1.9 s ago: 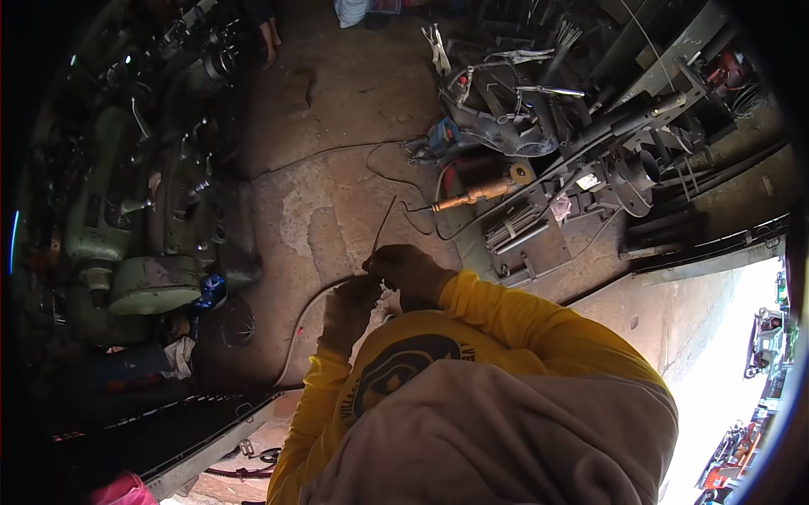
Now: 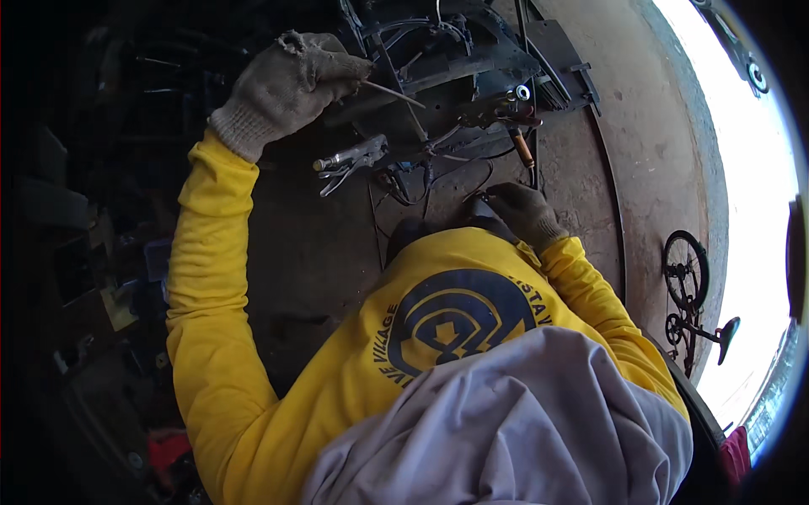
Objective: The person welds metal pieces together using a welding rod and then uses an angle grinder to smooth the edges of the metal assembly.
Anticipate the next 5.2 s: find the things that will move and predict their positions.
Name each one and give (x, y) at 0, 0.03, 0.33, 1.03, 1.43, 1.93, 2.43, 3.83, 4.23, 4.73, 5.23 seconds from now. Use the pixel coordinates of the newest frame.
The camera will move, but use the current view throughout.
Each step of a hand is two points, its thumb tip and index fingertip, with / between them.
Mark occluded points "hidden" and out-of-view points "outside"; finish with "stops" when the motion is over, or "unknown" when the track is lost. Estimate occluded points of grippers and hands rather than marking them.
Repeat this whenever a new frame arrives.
thin metal rod: (389, 92) (389, 96) (417, 101) (411, 97) (416, 97) (418, 108) (420, 112) (430, 131) (429, 130) (427, 130) (420, 111)
left hand: (345, 82)/(367, 62) (357, 85)/(376, 68) (400, 82)/(414, 71) (364, 58)/(396, 58) (376, 59)/(407, 62) (385, 72)/(423, 76) (392, 78)/(428, 86) (419, 117)/(435, 110) (414, 115)/(432, 113) (407, 110)/(433, 111) (403, 86)/(432, 80)
right hand: (498, 203)/(498, 194) (490, 199)/(491, 190) (450, 156)/(454, 140) (440, 143)/(446, 138) (432, 143)/(444, 141) (459, 200)/(471, 187) (430, 154)/(442, 141) (435, 150)/(441, 140) (434, 149)/(441, 139) (436, 169)/(458, 154) (431, 150)/(441, 137)

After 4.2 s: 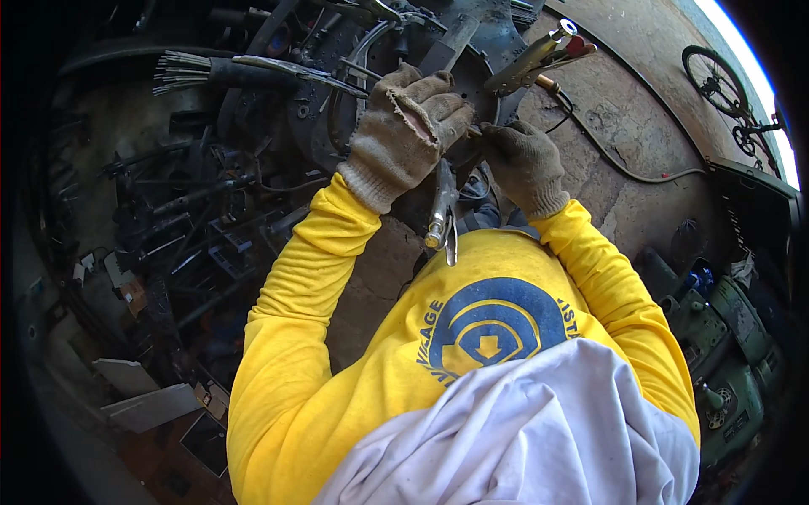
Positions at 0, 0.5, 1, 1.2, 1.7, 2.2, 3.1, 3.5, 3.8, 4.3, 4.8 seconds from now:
thin metal rod: (473, 130) (474, 132) (451, 120) (437, 111) (455, 121) (466, 128) stops
left hand: (452, 127)/(467, 113) (439, 127)/(466, 110) (418, 108)/(443, 82) (379, 91)/(401, 66) (418, 108)/(436, 85) (449, 123)/(458, 106) (444, 122)/(459, 104) (447, 119)/(459, 105) (449, 118)/(458, 105) (443, 120)/(458, 104) (439, 120)/(454, 108)
right hand: (487, 143)/(485, 129) (503, 161)/(510, 132) (486, 146)/(484, 128) (487, 147)/(484, 130) (488, 147)/(484, 130) (485, 148)/(485, 132) (485, 147)/(485, 132) (488, 145)/(487, 133) (488, 144)/(487, 133) (486, 144)/(488, 132) (572, 95)/(570, 87)

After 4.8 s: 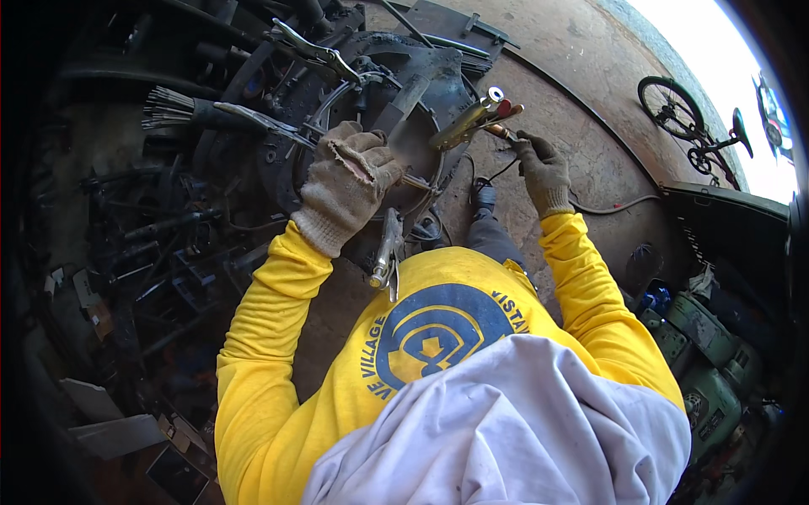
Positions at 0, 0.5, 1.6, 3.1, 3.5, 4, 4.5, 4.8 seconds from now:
left hand: (388, 175)/(401, 164) (380, 185)/(391, 174) (395, 144)/(390, 152) (340, 135)/(342, 151) (341, 135)/(341, 154) (341, 135)/(341, 154) (342, 137)/(343, 154) (345, 138)/(349, 146)
right hand: (515, 143)/(514, 135) (449, 53)/(440, 48) (324, 96)/(324, 92) (310, 113)/(298, 116) (306, 118)/(294, 121) (315, 113)/(297, 118) (311, 106)/(297, 109) (315, 112)/(296, 117)

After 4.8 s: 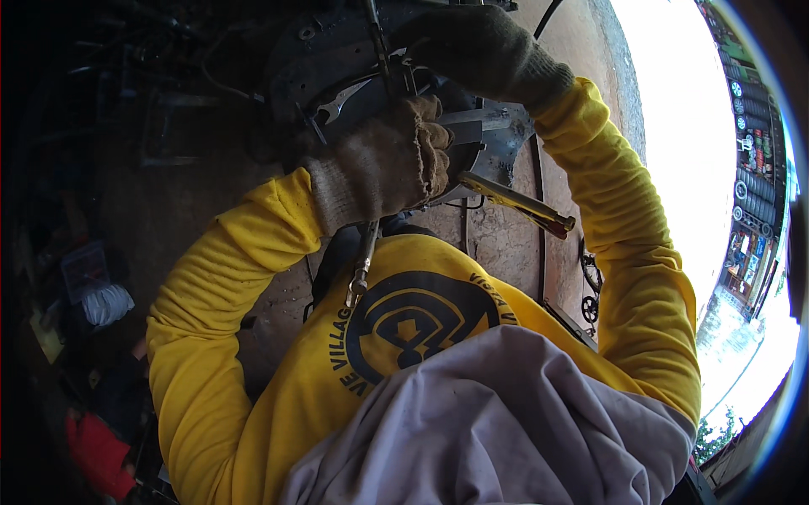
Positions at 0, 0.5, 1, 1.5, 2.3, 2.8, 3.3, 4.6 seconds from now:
thin metal rod: hidden hidden hidden hidden hidden (649, 156) (637, 95) (475, 125)
left hand: (424, 108)/(421, 120) (435, 172)/(446, 159) (430, 173)/(451, 162) (425, 178)/(432, 172) (556, 225)/(581, 223) (587, 224)/(617, 219) (561, 100)/(577, 91) (437, 132)/(434, 124)
right hand: (426, 57)/(403, 39) (414, 22)/(407, 14) (546, 61)/(538, 47) (489, 87)/(496, 79) (618, 209)/(583, 159) (631, 194)/(611, 162) (638, 126)/(631, 87) (430, 159)/(438, 155)

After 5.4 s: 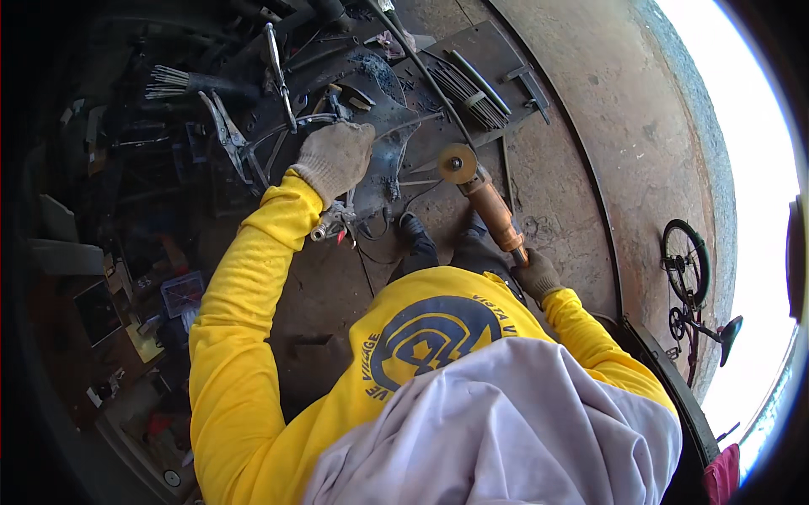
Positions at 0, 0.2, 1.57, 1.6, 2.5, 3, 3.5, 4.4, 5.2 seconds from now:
thin metal rod: (407, 124) (412, 122) hidden hidden hidden hidden hidden (457, 87) (430, 119)
orange angle grinder: (488, 205) (506, 204) (529, 128) (533, 122) (562, 140) (579, 152) (572, 155) (555, 179) (521, 168)
left hand: (370, 145)/(363, 140) (368, 142)/(365, 137) (559, 173)/(553, 140) (557, 179)/(554, 143) (577, 188)/(569, 148) (575, 227)/(568, 182) (383, 116)/(379, 106) (416, 107)/(424, 89) (395, 134)/(395, 126)
right hand: (511, 264)/(518, 254) (525, 272)/(534, 260) (518, 237)/(514, 199) (517, 238)/(511, 200) (581, 195)/(586, 148) (558, 144)/(593, 117) (565, 135)/(584, 108) (545, 175)/(564, 144) (502, 172)/(528, 123)

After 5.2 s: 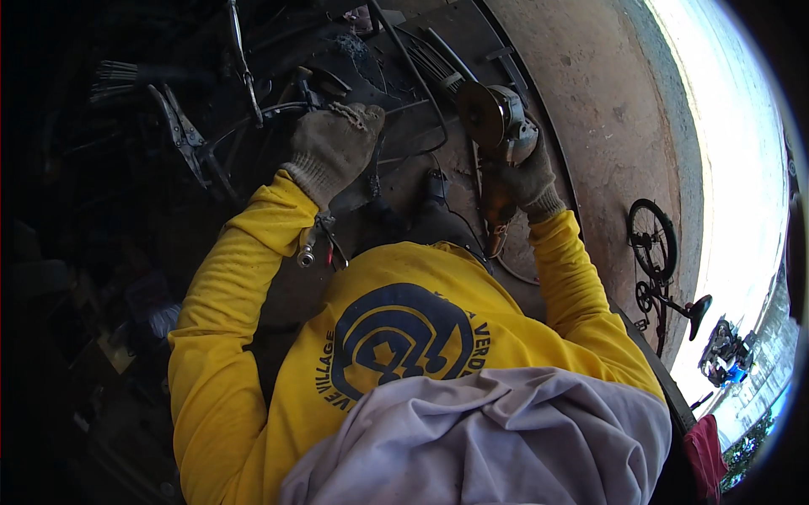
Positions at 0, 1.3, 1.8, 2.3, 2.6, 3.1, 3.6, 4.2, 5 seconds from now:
thin metal rod: (407, 106) (409, 110) (411, 111) (415, 111) (414, 111) (411, 113) (428, 78) (440, 90) (437, 90)
orange angle grinder: (501, 158) (485, 161) (484, 163) (486, 163) (484, 162) (482, 163) (504, 165) (515, 165) (513, 160)
left hand: (369, 123)/(368, 113) (370, 121)/(365, 116) (368, 127)/(372, 116) (375, 127)/(378, 118) (371, 130)/(377, 118) (369, 132)/(375, 118) (392, 98)/(384, 92) (408, 100)/(415, 78) (416, 104)/(406, 81)
right hand: (481, 162)/(509, 111) (465, 165)/(495, 112) (464, 168)/(494, 114) (468, 160)/(496, 116) (463, 161)/(493, 116) (462, 164)/(490, 117) (479, 168)/(514, 115) (493, 169)/(533, 114) (487, 168)/(530, 106)

